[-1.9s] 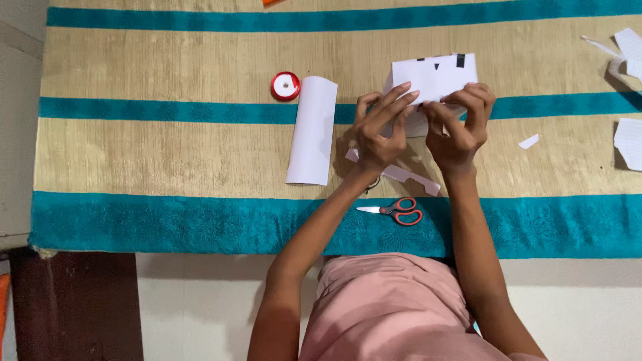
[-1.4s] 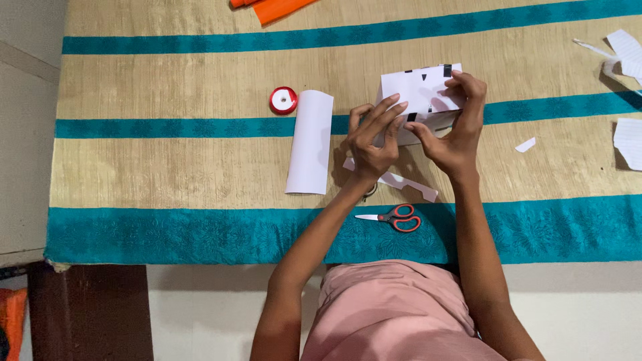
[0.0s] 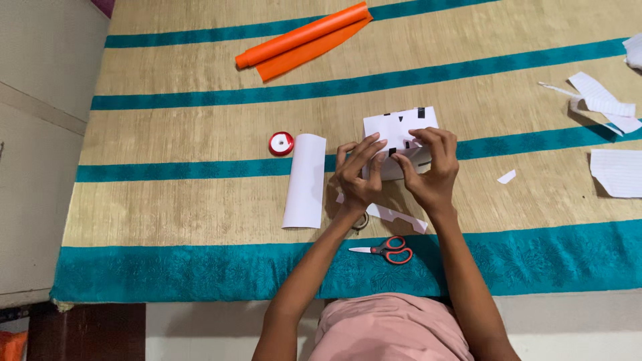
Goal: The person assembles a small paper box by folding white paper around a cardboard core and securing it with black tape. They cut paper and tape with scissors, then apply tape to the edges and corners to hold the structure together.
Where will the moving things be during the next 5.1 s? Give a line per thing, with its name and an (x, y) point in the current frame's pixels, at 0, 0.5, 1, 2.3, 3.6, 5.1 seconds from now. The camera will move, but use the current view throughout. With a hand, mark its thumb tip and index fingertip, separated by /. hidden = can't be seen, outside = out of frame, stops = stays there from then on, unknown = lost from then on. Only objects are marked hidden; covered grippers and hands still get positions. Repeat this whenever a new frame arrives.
white paper-covered box: (399, 136) (397, 138) (399, 139) (390, 161) (390, 180) (390, 180)
black tape roll: (358, 220) (358, 220) (358, 220) (358, 220) (352, 221) (337, 235)
left hand: (381, 154)/(383, 143) (353, 152)/(349, 126) (395, 170)/(356, 116) (375, 160)/(379, 150) (337, 240)/(332, 208) (325, 232)/(327, 227)
right hand: (395, 154)/(413, 133) (399, 153)/(422, 130) (400, 152)/(433, 114) (393, 165)/(398, 155) (363, 250)/(349, 225) (342, 247)/(348, 239)

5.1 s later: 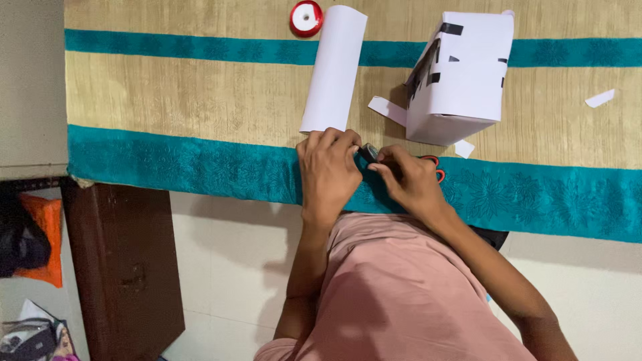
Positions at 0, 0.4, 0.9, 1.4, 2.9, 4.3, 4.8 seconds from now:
white paper-covered box: (461, 78) (461, 78) (461, 78) (461, 78) (461, 78) (431, 86) (409, 80)
black tape roll: (368, 152) (372, 152) (348, 136) (352, 137) (340, 163) stops
red-handled scissors: (429, 168) (429, 168) (413, 174) (414, 174) (407, 177) (323, 236) (323, 236)
small piece of black tape: hidden hidden hidden hidden (405, 153) hidden (448, 63)
left hand: (353, 148)/(357, 143) (347, 147)/(351, 142) (348, 141)/(345, 135) (343, 137)/(342, 133) (393, 158)/(392, 151) (422, 130)/(419, 115) (402, 128)/(412, 105)
right hand: (372, 166)/(382, 156) (376, 168)/(382, 152) (436, 185)/(421, 163) (431, 185)/(424, 172) (416, 215)/(417, 178) (489, 100)/(472, 72) (458, 65)/(445, 49)

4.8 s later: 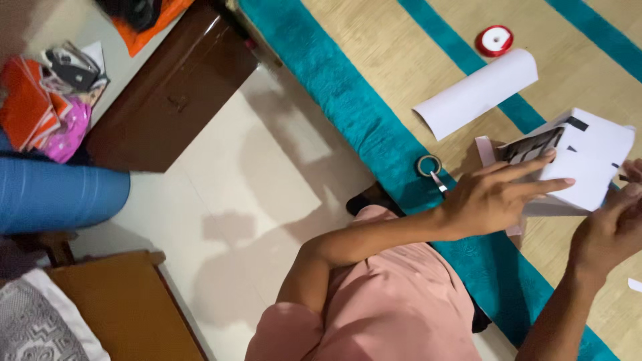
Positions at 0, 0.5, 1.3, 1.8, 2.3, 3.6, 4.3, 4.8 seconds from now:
white paper-covered box: (574, 163) (571, 163) (573, 162) (592, 161) (595, 154) (598, 144) stops
small piece of black tape: (624, 178) (573, 223) (569, 204) (578, 202) (585, 195) (576, 188) (577, 193) (579, 188)
left hand: (524, 191)/(567, 180) (524, 192)/(561, 176) (549, 200)/(564, 183) (550, 195)/(571, 185) (538, 188)/(570, 180) (541, 182)/(572, 178) stops
right hand: (636, 185)/(630, 166) (575, 224)/(588, 221) (577, 211)/(582, 201) (592, 199)/(595, 193) (603, 192)/(606, 174) (586, 195)/(583, 185) (591, 203)/(597, 176) (594, 195)/(600, 174)

